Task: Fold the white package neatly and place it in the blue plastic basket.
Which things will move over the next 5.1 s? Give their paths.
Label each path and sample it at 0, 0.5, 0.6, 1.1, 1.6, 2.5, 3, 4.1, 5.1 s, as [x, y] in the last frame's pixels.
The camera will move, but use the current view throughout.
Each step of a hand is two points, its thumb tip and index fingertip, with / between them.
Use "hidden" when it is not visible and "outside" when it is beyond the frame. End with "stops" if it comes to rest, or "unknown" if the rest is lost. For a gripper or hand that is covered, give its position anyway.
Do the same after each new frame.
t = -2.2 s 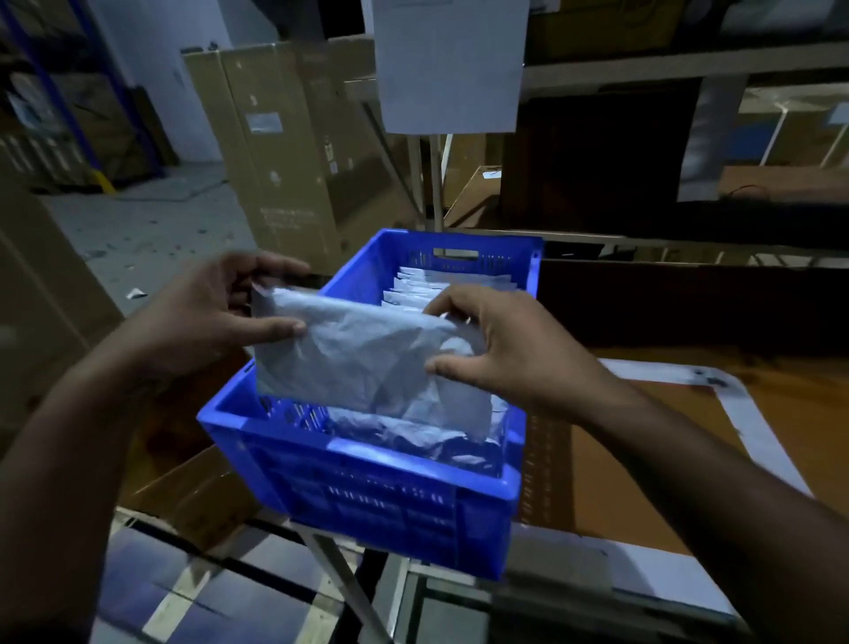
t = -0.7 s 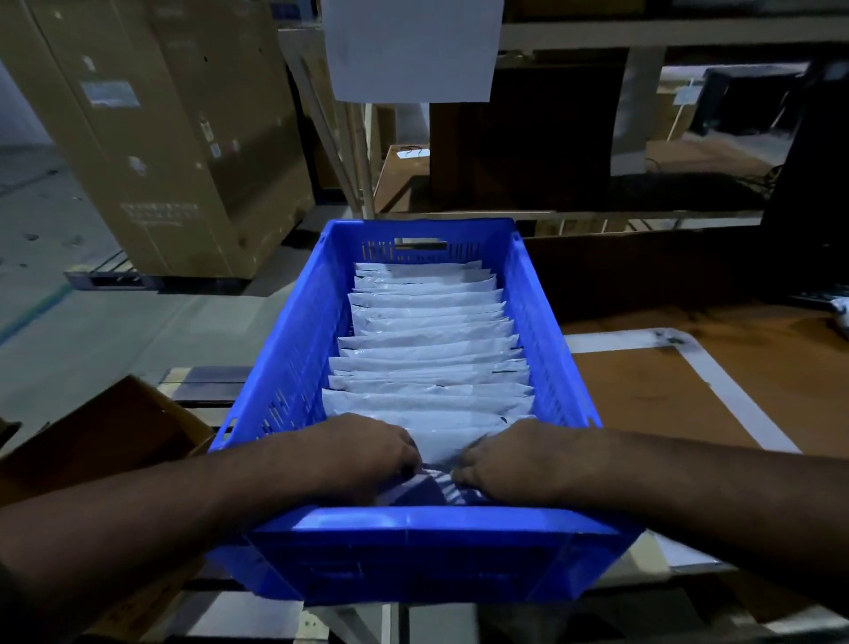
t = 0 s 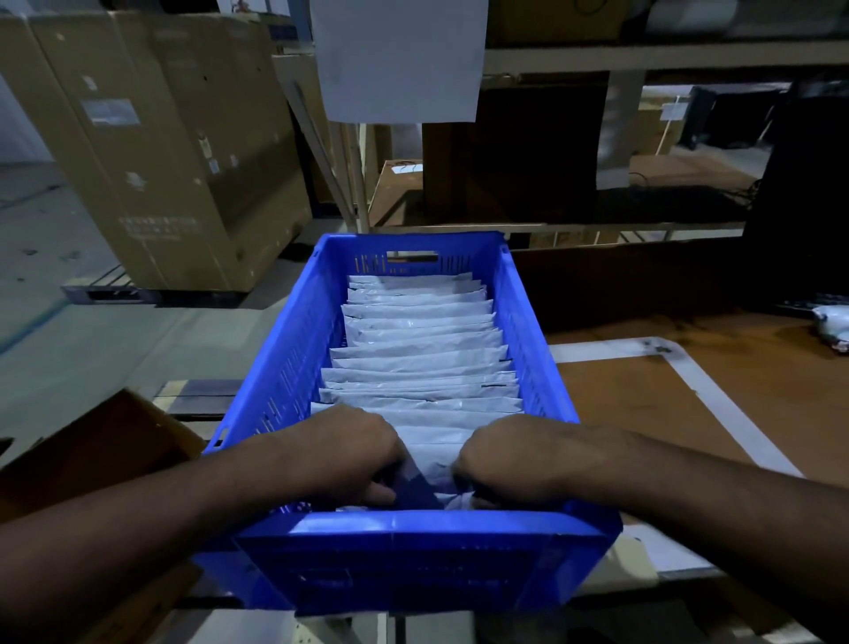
white plastic mailer package: hidden hidden hidden outside outside [805, 343] [710, 418] [672, 418] [677, 423]
left hand: [389, 489]/[401, 473] [459, 401]/[446, 384] [488, 363]/[482, 337] [756, 359]/[744, 321] outside/[843, 341] [795, 322]/[767, 337] [660, 413]/[666, 426] [696, 407]/[665, 379] [705, 441]/[678, 423]
right hand: [472, 486]/[472, 479] [472, 411]/[462, 384] [504, 391]/[497, 361] [777, 402]/[770, 386] outside [801, 351]/[778, 311] [768, 434]/[745, 394] [716, 419]/[686, 401] [724, 434]/[694, 428]

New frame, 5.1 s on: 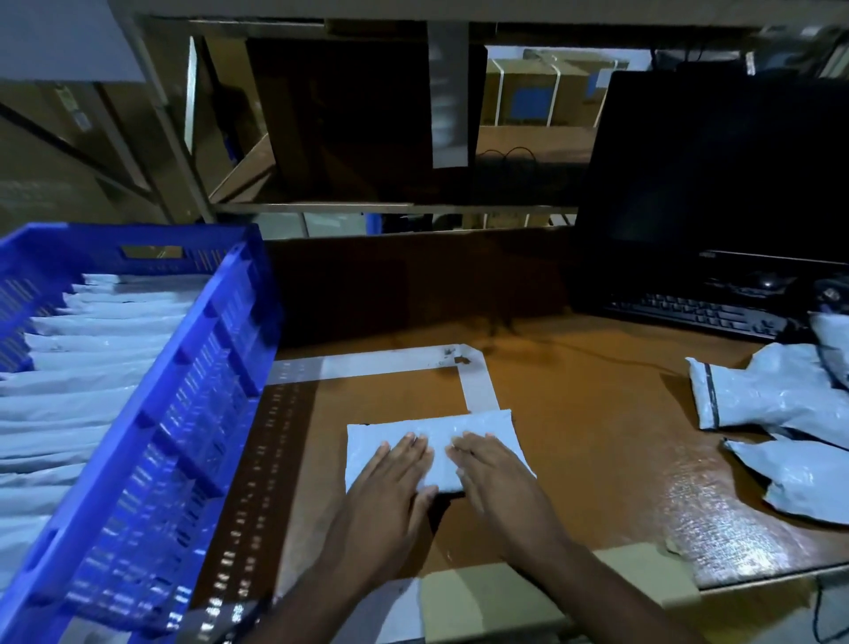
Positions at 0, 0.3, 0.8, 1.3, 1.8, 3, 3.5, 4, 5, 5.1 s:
white plastic mailer package: [436, 451] [435, 451] [438, 459] [438, 462] [435, 457] [435, 460] [436, 462] [437, 465] [439, 473] [438, 471]
left hand: [431, 483]/[430, 454] [428, 477]/[430, 453] [428, 474]/[430, 444] [428, 479]/[429, 447] [431, 464]/[409, 411] [426, 483]/[422, 434] [428, 486]/[423, 441] [430, 472]/[415, 424] [422, 523]/[395, 441] [407, 515]/[400, 456]
right hand: [465, 470]/[450, 458] [459, 470]/[448, 456] [459, 463]/[455, 447] [457, 462]/[453, 455] [453, 467]/[471, 412] [457, 465]/[451, 454] [457, 477]/[455, 452] [442, 463]/[447, 436] [490, 511]/[491, 452] [496, 500]/[492, 450]

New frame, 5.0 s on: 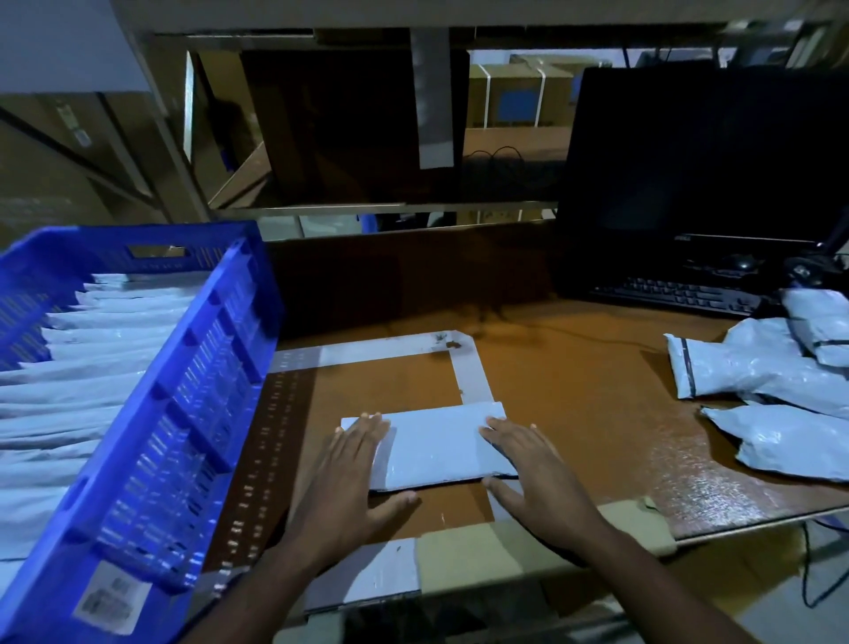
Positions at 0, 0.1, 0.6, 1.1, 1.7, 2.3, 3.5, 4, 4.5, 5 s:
white plastic mailer package: [432, 446] [431, 445] [439, 433] [438, 437] [435, 431] [435, 434] [433, 435] [426, 439] [421, 447] [295, 422]
left hand: [416, 488]/[390, 416] [403, 483]/[395, 429] [407, 427]/[358, 371] [429, 455]/[421, 414] [427, 442]/[421, 403] [425, 435]/[402, 392] [424, 453]/[411, 404] [389, 449]/[361, 394] [367, 466]/[378, 426] [257, 377]/[239, 378]
right hand: [481, 477]/[480, 424] [485, 466]/[481, 421] [496, 395]/[509, 382] [450, 440]/[450, 423] [443, 437]/[445, 414] [447, 434]/[472, 385] [454, 446]/[457, 400] [476, 478]/[483, 420] [508, 451]/[493, 427] [413, 420]/[406, 385]

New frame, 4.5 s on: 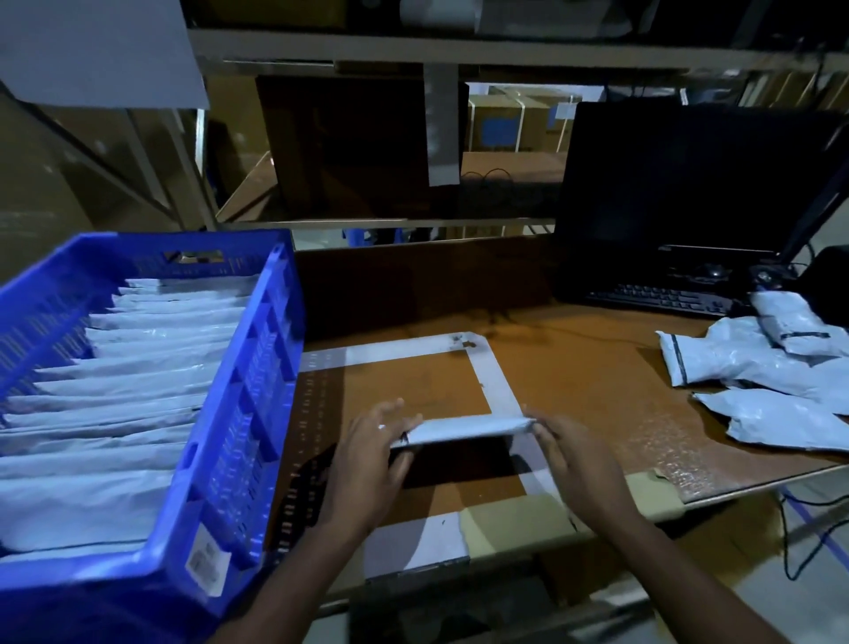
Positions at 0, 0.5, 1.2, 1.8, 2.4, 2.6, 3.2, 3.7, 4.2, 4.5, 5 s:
white plastic mailer package: [460, 429] [384, 389] outside [52, 513] [11, 497] [50, 512] [68, 502] [75, 506] [64, 519] [66, 502] [105, 494]
left hand: [410, 449]/[420, 411] [368, 344]/[344, 348] outside [0, 513]/[9, 475] outside outside [43, 505]/[61, 475] [47, 507]/[80, 459] [14, 554]/[20, 492] [62, 507]/[66, 470] [65, 512]/[92, 435]
right hand: [539, 429]/[523, 409] [477, 389]/[466, 362] [20, 397]/[39, 344] [132, 507]/[122, 483] [83, 486]/[86, 432] [131, 490]/[115, 461] [101, 524]/[85, 515] [109, 524]/[123, 522] [121, 491]/[134, 481] [63, 540]/[42, 545] [144, 517]/[149, 511]

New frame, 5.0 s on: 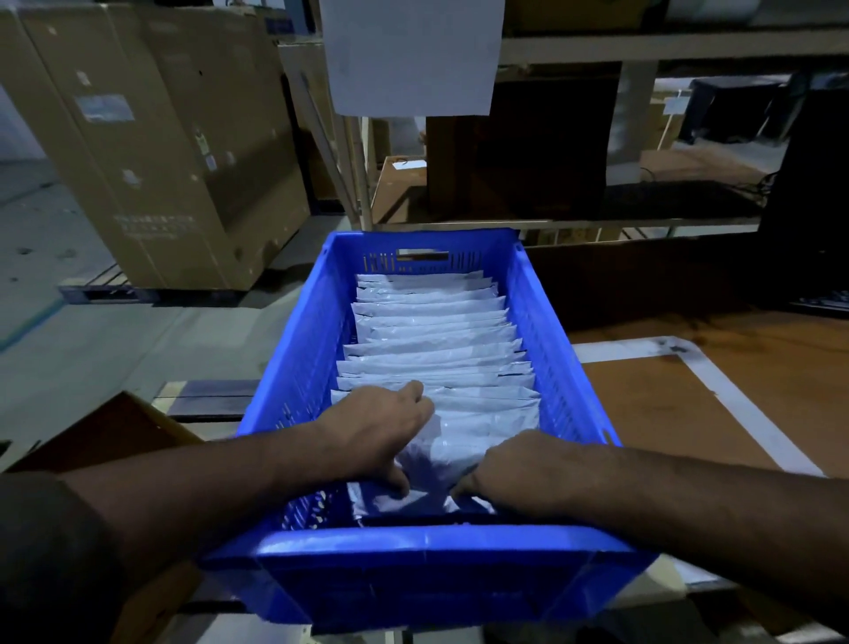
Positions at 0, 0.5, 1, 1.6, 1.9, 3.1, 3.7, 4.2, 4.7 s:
white plastic mailer package: hidden hidden hidden hidden hidden outside outside outside [828, 425]
left hand: [399, 487]/[407, 418] [405, 465]/[413, 411] [411, 484]/[404, 418] [387, 499]/[385, 443] [397, 502]/[392, 434] outside outside [843, 346]/[821, 356] [703, 411]/[663, 409]
right hand: [480, 499]/[466, 493] [490, 477]/[490, 458] [510, 473]/[511, 442] [529, 469]/[536, 465] [511, 480]/[513, 455] outside outside outside [807, 454]/[777, 411]

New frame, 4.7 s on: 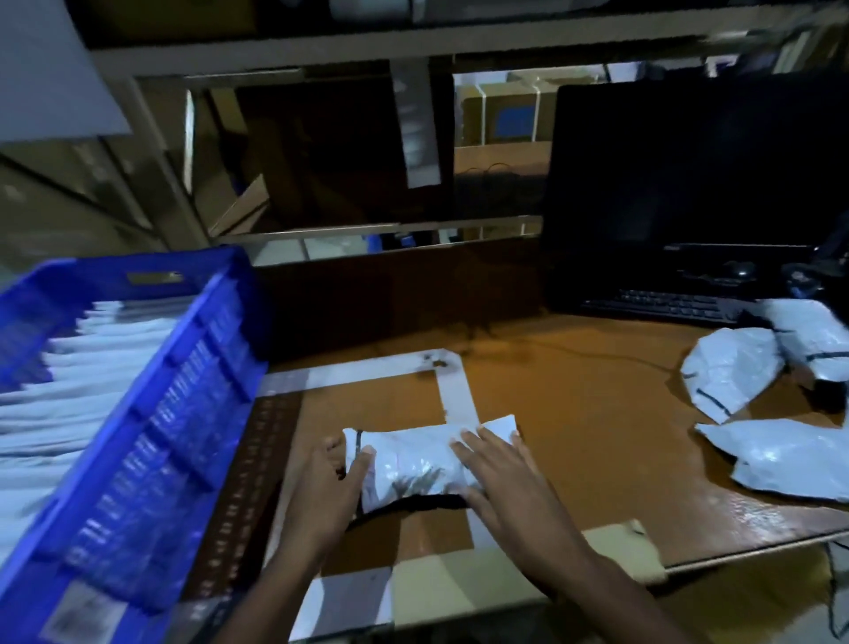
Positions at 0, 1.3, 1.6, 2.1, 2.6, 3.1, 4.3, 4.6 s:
left hand: [372, 442]/[353, 439] [400, 465]/[401, 427] [396, 472]/[378, 422] [391, 477]/[378, 424] [417, 498]/[413, 450] [404, 471]/[415, 441] [415, 487]/[410, 445] [416, 493]/[413, 448]
right hand: [458, 485]/[449, 437] [445, 472]/[444, 438] [460, 462]/[464, 420] [469, 463]/[480, 416] [445, 489]/[441, 454] [447, 473]/[435, 442] [443, 480]/[439, 449] [442, 489]/[439, 454]

